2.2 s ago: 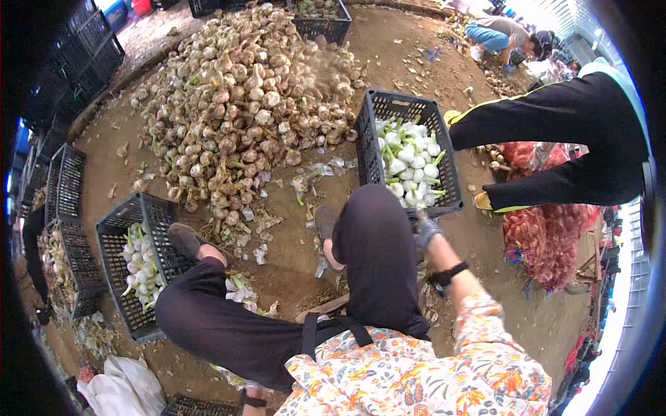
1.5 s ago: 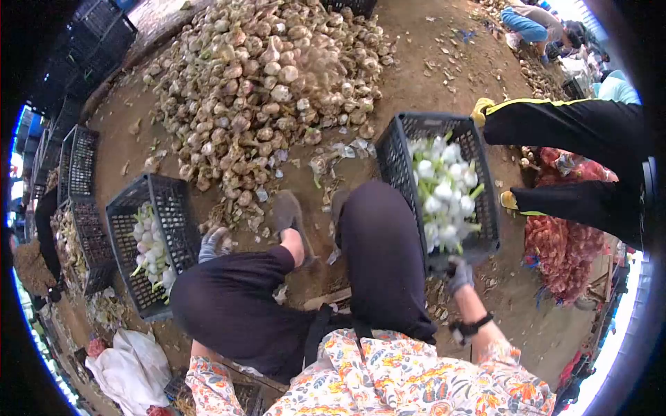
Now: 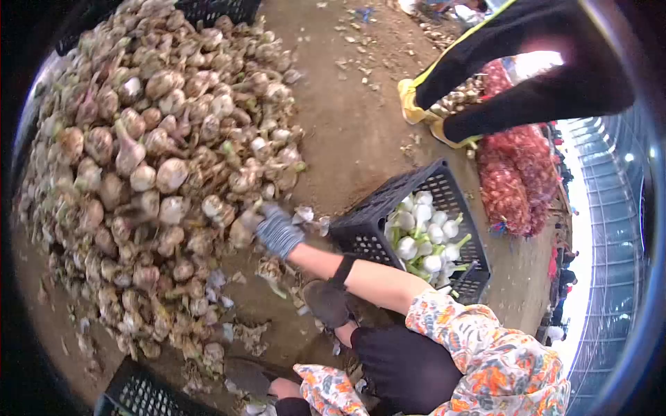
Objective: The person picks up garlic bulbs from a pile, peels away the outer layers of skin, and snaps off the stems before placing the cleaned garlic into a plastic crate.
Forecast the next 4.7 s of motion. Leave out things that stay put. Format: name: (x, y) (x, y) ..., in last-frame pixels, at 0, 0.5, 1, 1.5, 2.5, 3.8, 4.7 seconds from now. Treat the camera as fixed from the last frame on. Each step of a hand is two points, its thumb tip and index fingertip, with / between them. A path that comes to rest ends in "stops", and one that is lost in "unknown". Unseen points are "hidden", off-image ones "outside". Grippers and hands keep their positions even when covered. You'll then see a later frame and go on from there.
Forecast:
garlic bulb with thin green stem: (246, 227) (239, 236) (272, 296) (262, 356) (264, 333) (256, 327) (247, 322)
left hand: (238, 372)/(243, 370) (249, 294)/(247, 288) (276, 340)/(258, 317) (303, 403)/(261, 364) (274, 350)/(270, 325) (250, 312)/(257, 311) (254, 335)/(235, 301)
right hand: (248, 216)/(253, 214) (236, 225)/(242, 218) (267, 290)/(276, 281) (250, 331)/(253, 315) (270, 318)/(264, 311) (275, 308)/(265, 297) (262, 316)/(257, 305)

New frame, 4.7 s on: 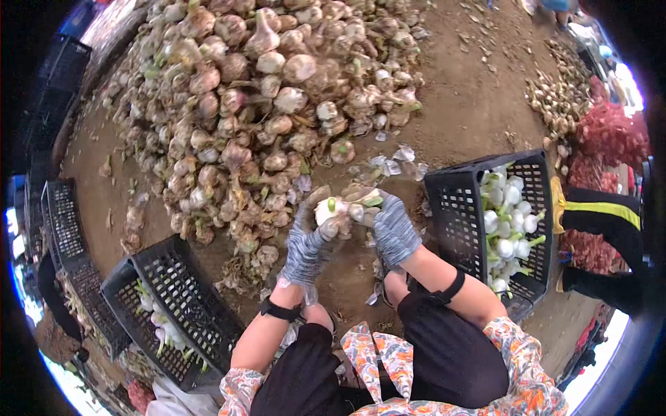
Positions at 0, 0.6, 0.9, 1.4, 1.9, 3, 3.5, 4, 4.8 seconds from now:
garlic bulb with thin green stem: (331, 212) (331, 220) (343, 215) (347, 222) (342, 222) (332, 227) (172, 351) hidden hidden
garlic bulb with short green stem: (342, 152) (342, 152) (342, 152) (342, 152) (342, 152) (342, 152) (350, 149) (322, 228) (326, 222)
left hand: (335, 222)/(325, 191) (318, 229)/(322, 199) (337, 224)/(326, 198) (343, 228)/(336, 209) (346, 234)/(336, 214) (320, 227)/(332, 216) (161, 346)/(163, 338) (335, 263)/(301, 220) (296, 210)/(322, 210)
right hand: (349, 210)/(347, 201) (365, 230)/(358, 209) (353, 214)/(352, 203) (364, 209)/(362, 205) (349, 226)/(357, 210) (350, 231)/(347, 210) (354, 159)/(357, 140) (340, 215)/(336, 207) (348, 226)/(344, 218)

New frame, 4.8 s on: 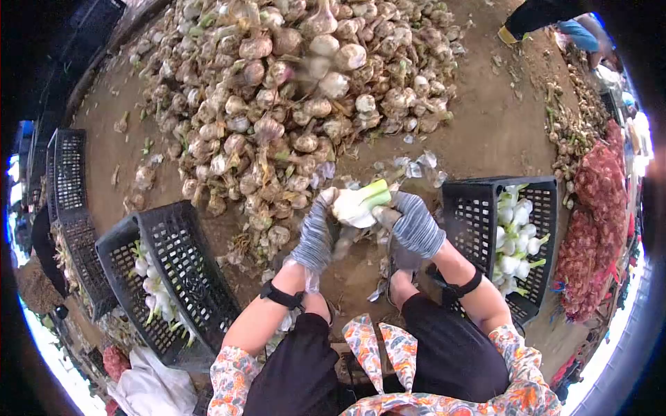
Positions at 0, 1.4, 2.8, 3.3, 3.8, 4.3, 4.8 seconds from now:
garlic bulb with short green stem: (354, 207) (363, 206) (354, 206) (507, 232) hidden hidden hidden
garlic bulb with long green stem: (384, 185) (384, 185) (384, 185) (384, 185) (388, 194) (388, 207) (395, 213)
left hand: (329, 190)/(352, 195) (343, 199)/(348, 193) (332, 206)/(338, 203) (380, 225)/(373, 209) (389, 212)/(382, 181) (393, 230)/(380, 194) (400, 237)/(382, 198)
right hand: (377, 214)/(373, 206) (383, 217)/(371, 200) (423, 182)/(412, 166) (505, 246)/(483, 219) (394, 196)/(393, 201) (391, 203)/(387, 199) (398, 205)/(394, 201)

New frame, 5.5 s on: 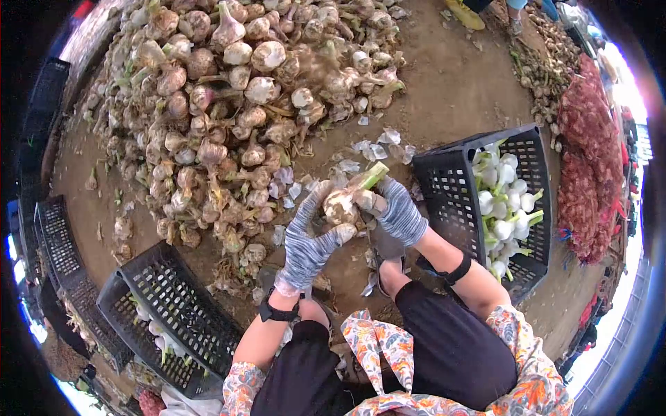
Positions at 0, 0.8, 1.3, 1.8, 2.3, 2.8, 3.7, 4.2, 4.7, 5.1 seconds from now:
garlic bulb with long green stem: (341, 205) (341, 214) (335, 204) (344, 219) (336, 224) (314, 201) hidden hidden hidden hidden
garlic bulb with long green stem: hidden hidden hidden hidden hidden hidden (296, 197) (334, 214) (336, 213) (329, 210)
left hand: (350, 229)/(326, 185) (315, 213)/(341, 201) (345, 219)/(313, 183) (320, 204)/(332, 198) (330, 225)/(326, 207) (292, 200)/(306, 189) (309, 216)/(307, 199) (343, 237)/(320, 199) (320, 219)/(330, 192) (317, 206)/(323, 187)
right hand: (358, 196)/(356, 182) (367, 205)/(364, 187) (358, 208)/(350, 206) (357, 226)/(350, 208) (368, 217)/(357, 197) (413, 209)/(383, 207) (374, 212)/(368, 200) (344, 198)/(343, 191) (359, 206)/(349, 193) (348, 218)/(342, 208)

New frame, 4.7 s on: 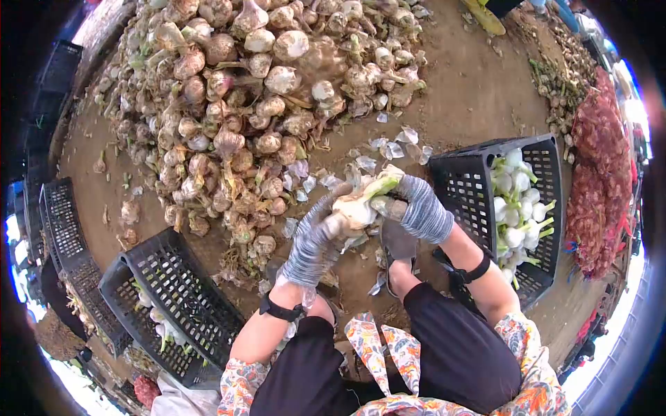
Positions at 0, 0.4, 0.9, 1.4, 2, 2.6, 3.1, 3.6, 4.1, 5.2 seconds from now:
garlic bulb with long green stem: (355, 210) (347, 207) (343, 215) (358, 215) (335, 202) (341, 194) (391, 219) hidden hidden hidden
garlic bulb with brownish skin: hidden hidden hidden hidden hidden hidden hidden hidden (296, 119) (365, 208)
left hand: (340, 215)/(350, 188) (336, 201)/(341, 183) (331, 181)/(344, 193) (349, 210)/(346, 194) (329, 214)/(333, 194) (324, 203)/(336, 196) (368, 225)/(360, 210) (299, 143)/(299, 107) (304, 141)/(301, 112) (360, 213)/(359, 188)
right hand: (379, 204)/(369, 190) (366, 216)/(360, 206) (363, 229)/(355, 217) (384, 218)/(371, 210) (392, 247)/(374, 242) (411, 198)/(404, 190) (391, 229)/(387, 202) (485, 213)/(481, 201) (394, 205)/(386, 202) (387, 207)/(379, 193)

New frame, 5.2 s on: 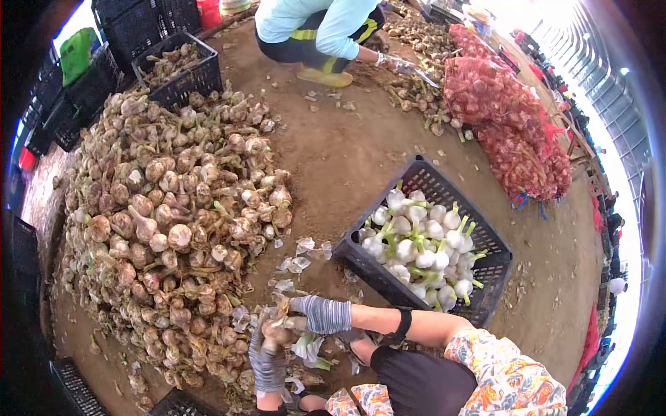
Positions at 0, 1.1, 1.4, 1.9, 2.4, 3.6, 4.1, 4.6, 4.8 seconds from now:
garlic bulb with brownish skin: (276, 331) (272, 329) (277, 323) (279, 326) (258, 329) (256, 304) (260, 306) (251, 312) (248, 315)
left hand: (271, 336)/(268, 318) (254, 321)/(265, 319) (263, 327)/(270, 317) (271, 327)/(264, 322) (240, 336)/(245, 322) (254, 333)/(230, 315) (260, 333)/(247, 331) (267, 331)/(239, 321) (260, 330)/(245, 324)
right hand: (287, 324)/(280, 316) (291, 327)/(289, 319) (289, 322)/(278, 316) (288, 321)/(276, 311) (291, 300)/(285, 301) (271, 312)/(253, 289) (273, 321)/(259, 289) (268, 329)/(260, 309) (268, 326)/(259, 314)

